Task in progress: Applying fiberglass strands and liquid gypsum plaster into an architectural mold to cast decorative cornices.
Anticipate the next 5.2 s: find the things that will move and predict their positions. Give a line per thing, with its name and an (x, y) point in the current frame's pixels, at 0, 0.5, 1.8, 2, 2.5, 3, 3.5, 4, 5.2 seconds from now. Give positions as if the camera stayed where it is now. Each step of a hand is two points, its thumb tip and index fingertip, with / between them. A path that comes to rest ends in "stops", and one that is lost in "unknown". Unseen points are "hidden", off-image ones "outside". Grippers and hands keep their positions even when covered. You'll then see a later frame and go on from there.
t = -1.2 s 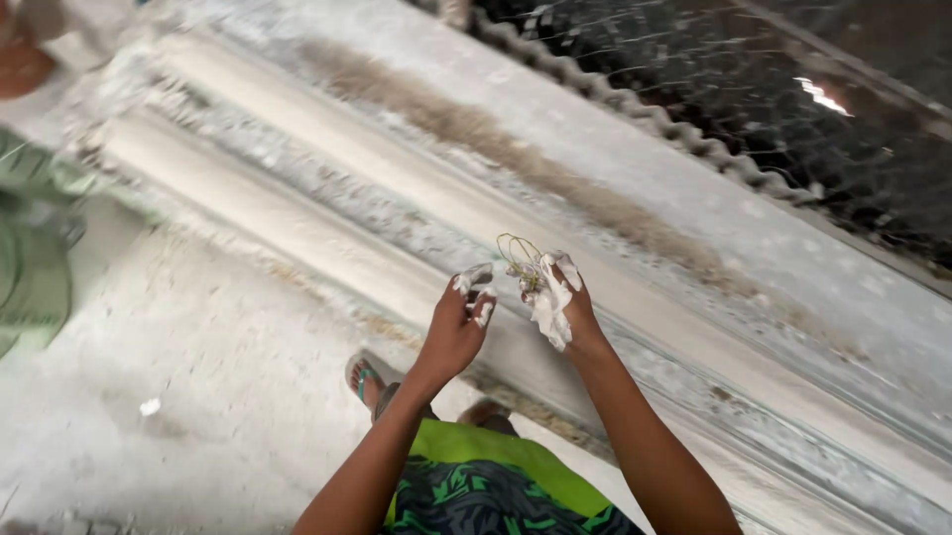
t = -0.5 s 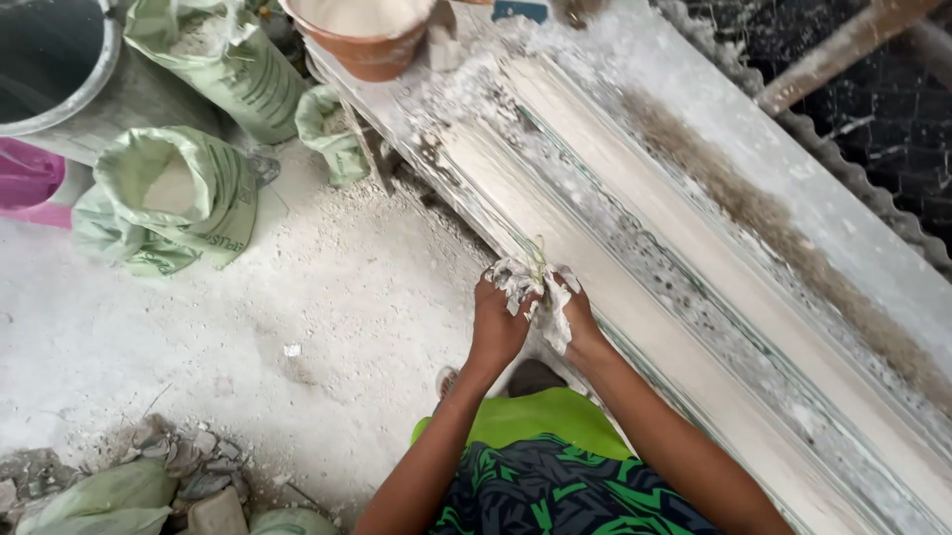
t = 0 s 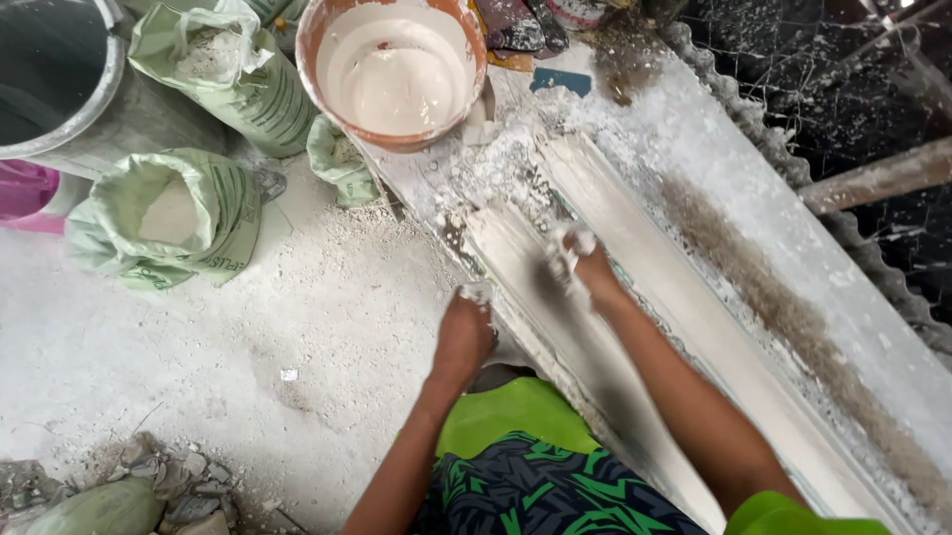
looped yellowish string bundle: (562, 256) (565, 142) (559, 106) stops
plaster-coated yellowish string bundle: (478, 293) (443, 262) (478, 172) (476, 170) (484, 180) (488, 173) (488, 168) (492, 160) (492, 160)
left hand: (482, 310)/(481, 309) (450, 270)/(438, 254) (469, 164)/(479, 156) (474, 157)/(475, 150) (475, 161)/(465, 154) (475, 170)/(465, 159) (476, 203)/(476, 203) (500, 206)/(490, 198) (515, 204)/(501, 196)
right hand: (566, 244)/(562, 237) (568, 128)/(569, 121) (484, 188)/(504, 174) (491, 184)/(504, 160) (526, 196)/(527, 193) (510, 185)/(528, 196) (518, 197)/(536, 201) (539, 207)/(553, 215) (642, 373)/(649, 345)

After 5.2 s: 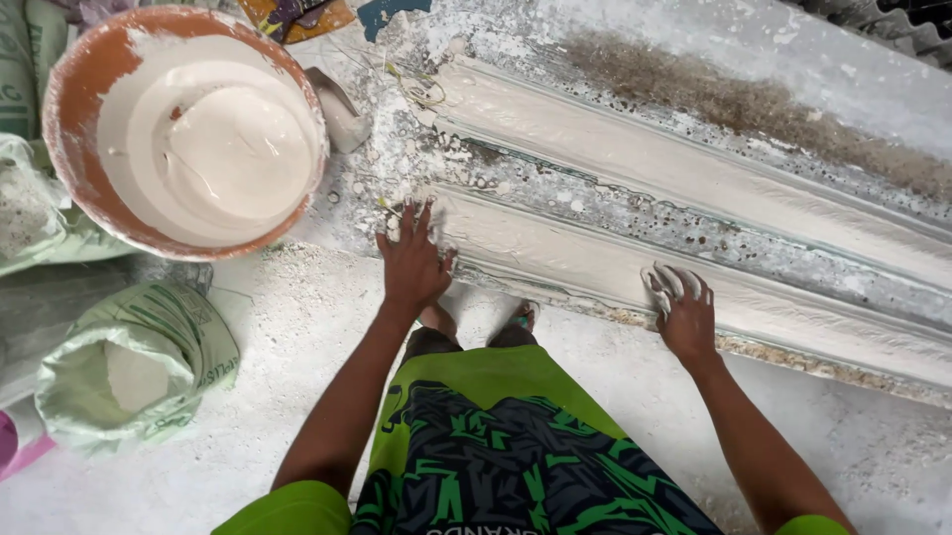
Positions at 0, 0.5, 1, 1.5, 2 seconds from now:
left hand: (451, 250)/(432, 246) (449, 256)/(429, 260) (432, 254)/(424, 250) (389, 277)/(388, 280) (429, 249)/(421, 232)
right hand: (661, 312)/(654, 283) (504, 257)/(503, 237) (465, 247)/(470, 234) (426, 237)/(429, 212) (437, 243)/(460, 200)

